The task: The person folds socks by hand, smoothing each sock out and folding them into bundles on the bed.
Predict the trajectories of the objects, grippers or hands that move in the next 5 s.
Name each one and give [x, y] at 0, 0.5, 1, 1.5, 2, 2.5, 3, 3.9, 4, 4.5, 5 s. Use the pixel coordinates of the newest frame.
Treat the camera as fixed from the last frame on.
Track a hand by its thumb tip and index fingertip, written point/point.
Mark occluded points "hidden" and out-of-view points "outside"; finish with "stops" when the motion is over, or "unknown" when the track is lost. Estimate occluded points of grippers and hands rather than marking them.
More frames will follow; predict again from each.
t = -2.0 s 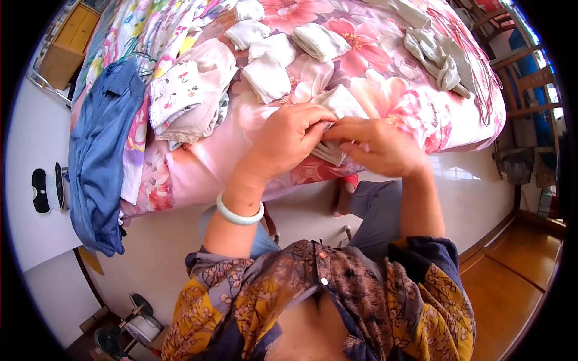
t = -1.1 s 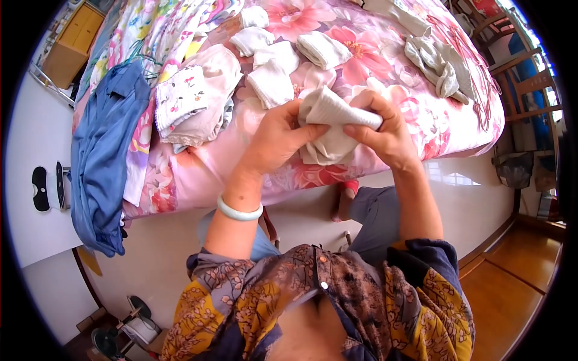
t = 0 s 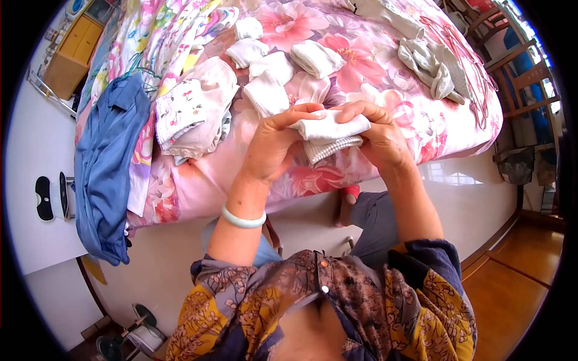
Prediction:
white sock bundle: [331, 134] [322, 124] [329, 124] [358, 112] [341, 113] [339, 141] [328, 133] [300, 107] [296, 104] [293, 106] [289, 100]
left hand: [308, 126]/[317, 110] [309, 116]/[301, 97] [339, 141]/[319, 101] [356, 149]/[333, 124] [341, 136]/[331, 120] [329, 148]/[334, 114] [322, 138]/[321, 116] [292, 111]/[279, 103] [286, 108]/[273, 105] [279, 107]/[275, 104] [275, 103]/[258, 104]
right hand: [349, 120]/[342, 117] [356, 136]/[335, 110] [338, 113]/[333, 114] [380, 102]/[357, 96] [365, 106]/[347, 100] [353, 116]/[338, 118] [348, 121]/[343, 117] [324, 131]/[325, 121] [324, 131]/[327, 122] [317, 140]/[320, 125] [316, 134]/[329, 131]

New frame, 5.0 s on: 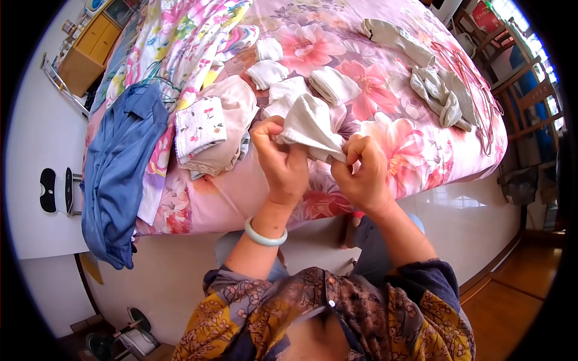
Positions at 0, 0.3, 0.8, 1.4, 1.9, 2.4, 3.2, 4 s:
white sock bundle: [310, 128] [304, 129] [320, 140] [343, 141] [341, 140] [324, 151] [320, 158] [304, 43]
left hand: [297, 130]/[281, 130] [296, 134]/[277, 128] [315, 139]/[302, 134] [321, 147]/[328, 127] [311, 137]/[316, 114] [309, 137]/[315, 133] [279, 124]/[302, 137] [280, 119]/[289, 118]
right hand: [333, 162]/[346, 160] [358, 127]/[354, 123] [334, 154]/[331, 132] [366, 142]/[360, 131] [359, 139]/[354, 134] [336, 164]/[339, 145] [333, 148]/[329, 153] [320, 34]/[320, 39]

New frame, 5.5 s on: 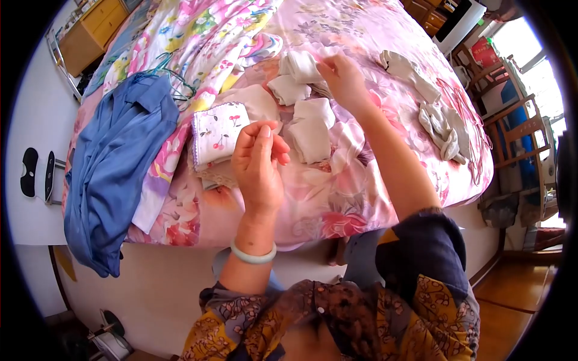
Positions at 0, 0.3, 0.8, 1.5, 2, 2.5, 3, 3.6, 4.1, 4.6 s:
white sock bundle: [310, 141] [305, 141] [311, 92] stops
white sock with dark lettering: [411, 74] [411, 74] [411, 74] [408, 73] [395, 93] [373, 139] [366, 137] [354, 146] [352, 144] [345, 150]
left hand: [263, 128]/[273, 124] [262, 130]/[274, 127] [259, 128]/[270, 125] [298, 185]/[322, 160] outside outside [314, 337]/[434, 337] [367, 183]/[351, 168] [346, 175]/[341, 168] [337, 177]/[340, 167]
right hand: [320, 67]/[325, 63] [309, 148]/[318, 124] [315, 81]/[315, 80] [427, 87]/[433, 74] [400, 91]/[396, 83] [377, 154]/[375, 141] [386, 150]/[378, 130] [356, 183]/[351, 167] [357, 179]/[363, 174] [361, 174]/[360, 151]

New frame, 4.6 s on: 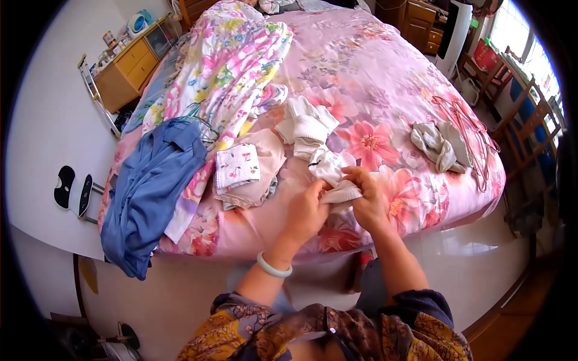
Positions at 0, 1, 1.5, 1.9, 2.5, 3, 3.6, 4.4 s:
white sock with dark lettering: [334, 174] [350, 174] [362, 192] [350, 182] [354, 192] [328, 189] [340, 186] [346, 194]
left hand: [327, 197]/[329, 188] [313, 189]/[314, 178] [343, 204]/[343, 199] [318, 184]/[319, 175] [354, 209]/[349, 198] [321, 181]/[322, 163] [333, 195]/[330, 183] [342, 211]/[351, 193]
right hand: [346, 192]/[342, 173] [320, 205]/[324, 188] [342, 194]/[346, 176] [328, 206]/[327, 187] [355, 190]/[356, 173] [334, 207]/[332, 187] [344, 192]/[343, 169] [348, 179]/[346, 172]

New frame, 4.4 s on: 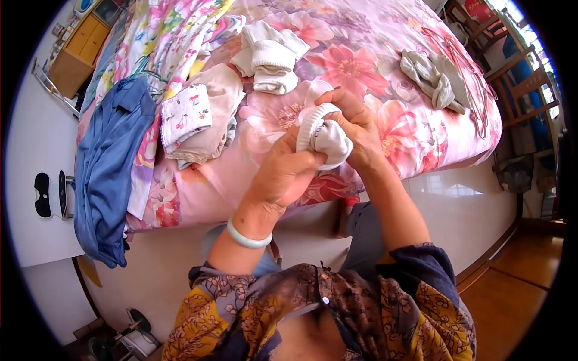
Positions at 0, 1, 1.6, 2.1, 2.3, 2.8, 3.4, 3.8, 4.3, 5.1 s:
white sock with dark lettering: [325, 136] [302, 113] [339, 114] [344, 105] [339, 107] [339, 128] [345, 129] [348, 134] [320, 116] [319, 108]
left hand: [321, 157]/[332, 131] [313, 136]/[315, 111] [312, 135]/[324, 114] [273, 112]/[279, 99] [270, 110]/[282, 100] [285, 123]/[294, 122] [306, 148]/[317, 126] [320, 167]/[325, 139] [310, 145]/[304, 110] [294, 130]/[294, 107]
right hand: [326, 113]/[322, 103] [357, 96]/[339, 92] [406, 92]/[391, 91] [421, 84]/[408, 80] [411, 84]/[396, 80] [395, 81]/[382, 81] [390, 75]/[380, 71] [392, 76]/[389, 66] [355, 123]/[352, 128] [348, 130]/[339, 123]

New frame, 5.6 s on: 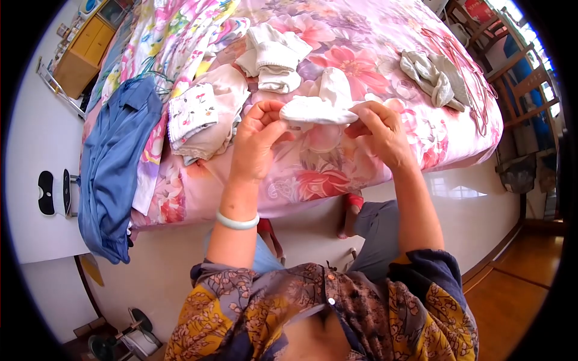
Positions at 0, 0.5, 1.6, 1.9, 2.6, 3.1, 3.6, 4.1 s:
white sock with dark lettering: [323, 105] [330, 118] [331, 117] [347, 106] [350, 122] [343, 127] [336, 134] [345, 146]
left hand: [281, 122]/[281, 105] [300, 149]/[301, 127] [284, 140]/[277, 132] [262, 116]/[272, 103] [334, 155]/[348, 136] [333, 141]/[334, 117] [331, 145]/[337, 111] [328, 174]/[343, 137]
right hand: [357, 112]/[352, 115] [354, 124]/[350, 111] [355, 98]/[354, 78] [366, 95]/[363, 72] [371, 119]/[360, 75] [363, 118]/[353, 80] [367, 108]/[350, 85] [366, 95]/[353, 94]

